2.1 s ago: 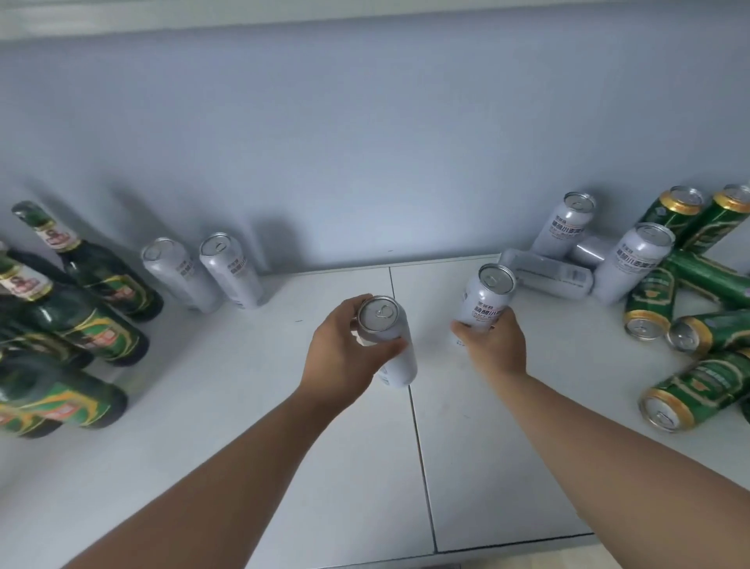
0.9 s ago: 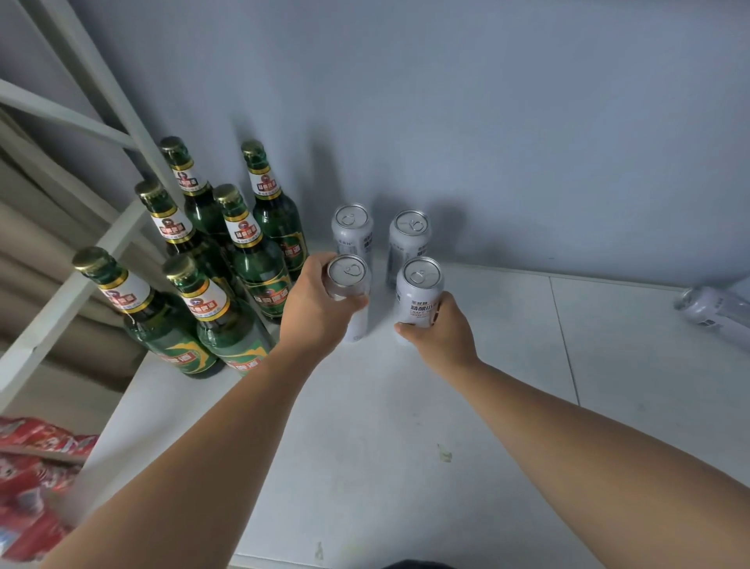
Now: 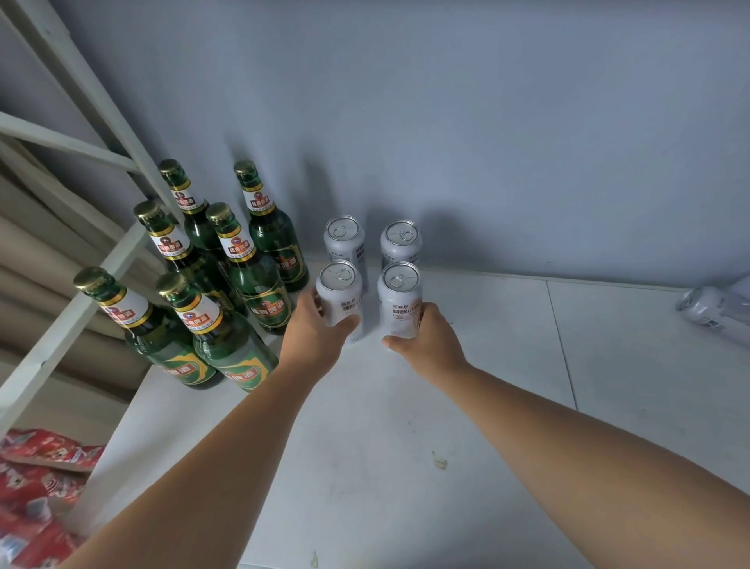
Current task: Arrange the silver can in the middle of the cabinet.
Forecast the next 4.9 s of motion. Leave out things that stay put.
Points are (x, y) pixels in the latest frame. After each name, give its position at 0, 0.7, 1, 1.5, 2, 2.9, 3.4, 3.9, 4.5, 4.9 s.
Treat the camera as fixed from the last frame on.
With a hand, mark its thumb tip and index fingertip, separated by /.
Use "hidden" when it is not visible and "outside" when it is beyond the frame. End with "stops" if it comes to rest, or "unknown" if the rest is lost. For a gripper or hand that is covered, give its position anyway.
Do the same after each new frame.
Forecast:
silver can: (717, 312) (717, 312) (717, 312) (717, 312) (717, 312) (740, 337) (705, 346) (523, 382) (340, 369) (333, 366)
silver can: outside outside outside outside outside outside outside (601, 345) (426, 358) (406, 365)
left hand: (356, 315)/(322, 291) (486, 390)/(473, 378) (604, 417)/(586, 405) (742, 389)/(702, 386) (717, 336)/(692, 290) (738, 358)/(709, 319) (741, 351)/(715, 314) (548, 381)/(516, 333) (361, 368)/(340, 324) (351, 361)/(336, 320)
right hand: (385, 339)/(412, 316) (559, 387)/(576, 373) (680, 430)/(696, 417) outside outside outside outside (601, 342)/(630, 332) (411, 362)/(435, 339) (385, 371)/(413, 347)

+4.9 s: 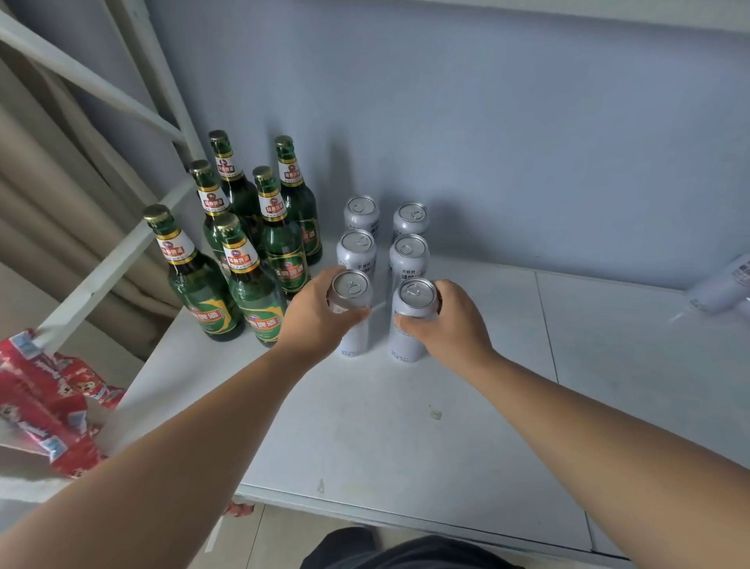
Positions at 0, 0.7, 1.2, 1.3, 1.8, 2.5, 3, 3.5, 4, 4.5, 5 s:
silver can: (722, 286) (722, 286) (722, 286) (722, 286) (722, 286) (722, 286) (733, 275) (729, 277) outside (681, 276) (569, 335)
silver can: outside outside outside outside outside outside outside outside outside (696, 330) (587, 364)
left hand: (367, 310)/(356, 274) (365, 310)/(346, 269) (377, 276)/(353, 252) (394, 264)/(371, 241) (594, 273)/(575, 252) outside/(731, 268) outside outside outside (749, 276)/(715, 240) (632, 342)/(588, 296)
right hand: (396, 318)/(420, 303) (384, 318)/(411, 299) (411, 325)/(439, 299) (431, 326)/(454, 301) (642, 341)/(658, 318) outside outside outside outside (718, 319)/(731, 311) (597, 360)/(609, 339)

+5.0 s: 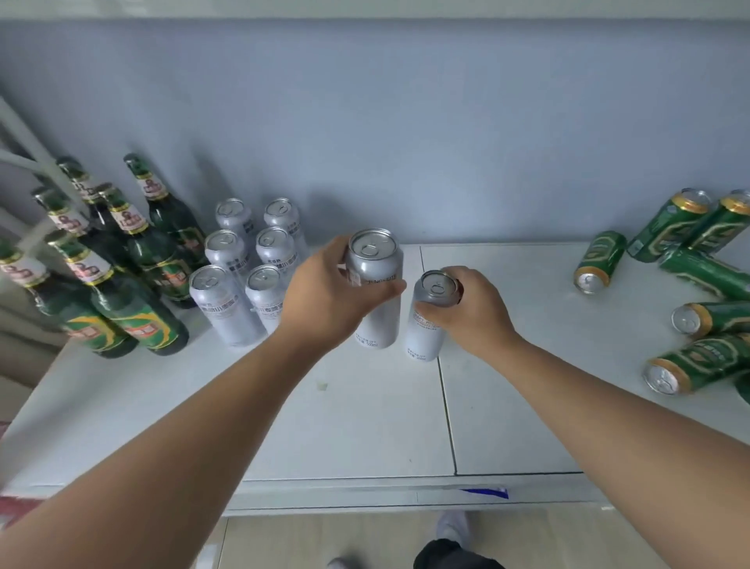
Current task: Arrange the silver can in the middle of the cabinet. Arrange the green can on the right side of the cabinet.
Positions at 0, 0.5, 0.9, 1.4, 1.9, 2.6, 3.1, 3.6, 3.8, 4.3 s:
silver can: (376, 287) (237, 344) (190, 358) (195, 356) (200, 360) (193, 351) stops
silver can: (430, 314) (324, 346) (276, 354) stops
left hand: (403, 281)/(376, 251) (257, 336)/(234, 300) (210, 353)/(190, 323) (212, 359)/(187, 328) (214, 368)/(189, 333) (224, 399)/(197, 373) (320, 442)/(293, 416) (514, 441)/(487, 415) (591, 448)/(559, 416) (705, 401)/(641, 366)
right hand: (421, 307)/(431, 288) (302, 345)/(314, 319) (250, 354)/(264, 338) (245, 360)/(255, 316) (245, 364)/(260, 315) (275, 375)/(303, 329) (420, 412)/(439, 368) (628, 451)/(632, 417) (691, 471)/(694, 443) outside

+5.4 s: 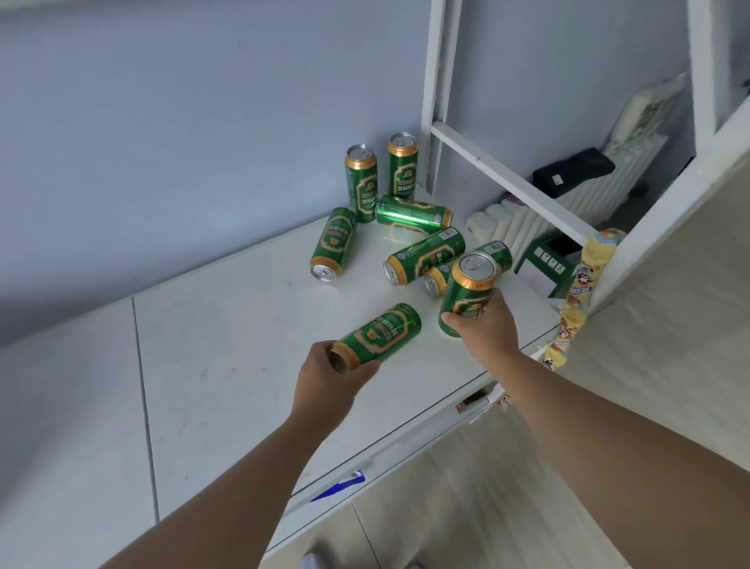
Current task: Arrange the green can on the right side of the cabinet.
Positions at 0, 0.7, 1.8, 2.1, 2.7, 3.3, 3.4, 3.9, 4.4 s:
green can with gold rim: (376, 338) (278, 389) outside outside stops
green can with gold rim: (466, 294) (390, 321) (107, 317) (72, 314) (51, 312) (55, 313) (54, 312) (57, 319) (57, 319)
left hand: (374, 364)/(344, 352) (289, 385)/(249, 354) outside outside outside outside outside (45, 370)/(14, 369) (179, 346)/(169, 332)
right hand: (442, 317)/(470, 295) (368, 352)/(391, 318) (87, 352)/(108, 316) (54, 347)/(75, 312) (31, 345)/(51, 309) (32, 346)/(61, 312) (35, 350)/(69, 318) (70, 364)/(116, 325) (225, 338)/(267, 311)

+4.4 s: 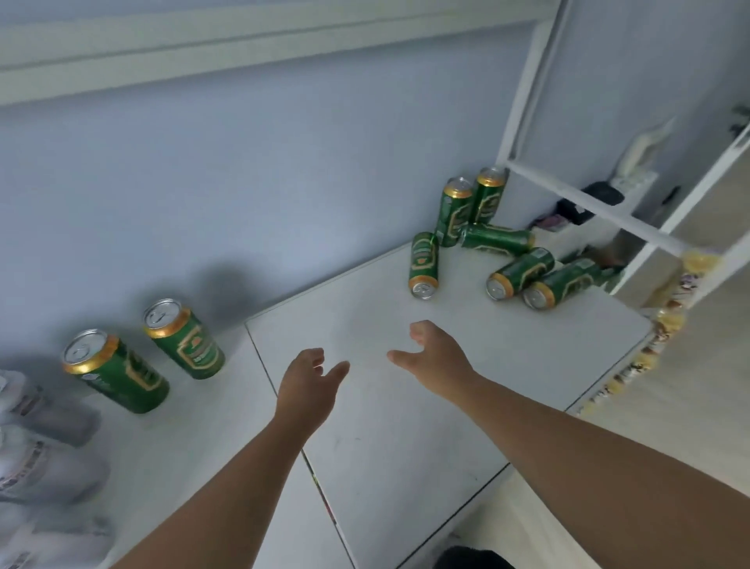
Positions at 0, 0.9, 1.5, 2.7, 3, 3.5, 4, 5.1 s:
green can with gold rim: (424, 265) (424, 265) (420, 261) (424, 282) (391, 309) (290, 366) (169, 412) (121, 410)
green can with gold rim: (562, 284) (562, 284) (553, 290) (536, 286) (495, 301) (374, 324) (268, 352) (209, 375)
left hand: (345, 360)/(319, 349) (446, 290)/(403, 281) (446, 277)/(409, 283) (446, 271)/(420, 263) (408, 295)/(384, 278) (304, 349)/(267, 331) (182, 386)/(130, 378) (139, 395)/(78, 387)
right hand: (389, 350)/(411, 325) (580, 316)/(590, 283) (582, 299)/(566, 272) (540, 309)/(552, 284) (488, 323)/(502, 302) (363, 350)/(374, 329) (250, 386)/(264, 351) (179, 418)/(202, 369)

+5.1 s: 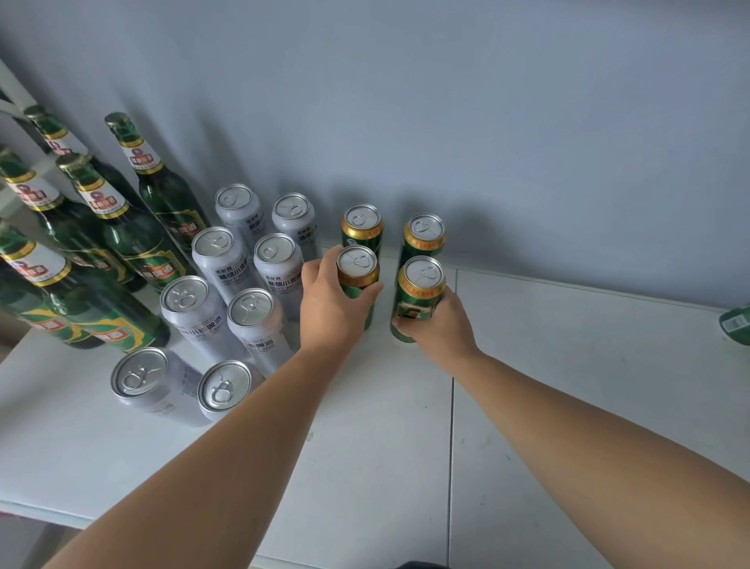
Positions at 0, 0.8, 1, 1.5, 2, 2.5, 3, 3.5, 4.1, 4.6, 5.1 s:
green can with gold rim: outside outside outside outside outside outside outside outside (668, 399) (502, 385) (375, 362)
green can with gold rim: outside outside outside outside outside outside outside outside outside (590, 357) (467, 341)
left hand: (379, 283)/(346, 247) (390, 349)/(358, 326) (428, 361)/(390, 338) (595, 395)/(564, 364) outside/(726, 408) outside outside outside (734, 407)/(682, 362) (546, 395)/(511, 352) (410, 363)/(361, 325)
right hand: (387, 320)/(415, 290) (463, 353)/(485, 340) (515, 365)/(533, 350) (719, 405)/(740, 383) outside outside outside outside outside (616, 380)/(618, 318) (484, 367)/(474, 310)

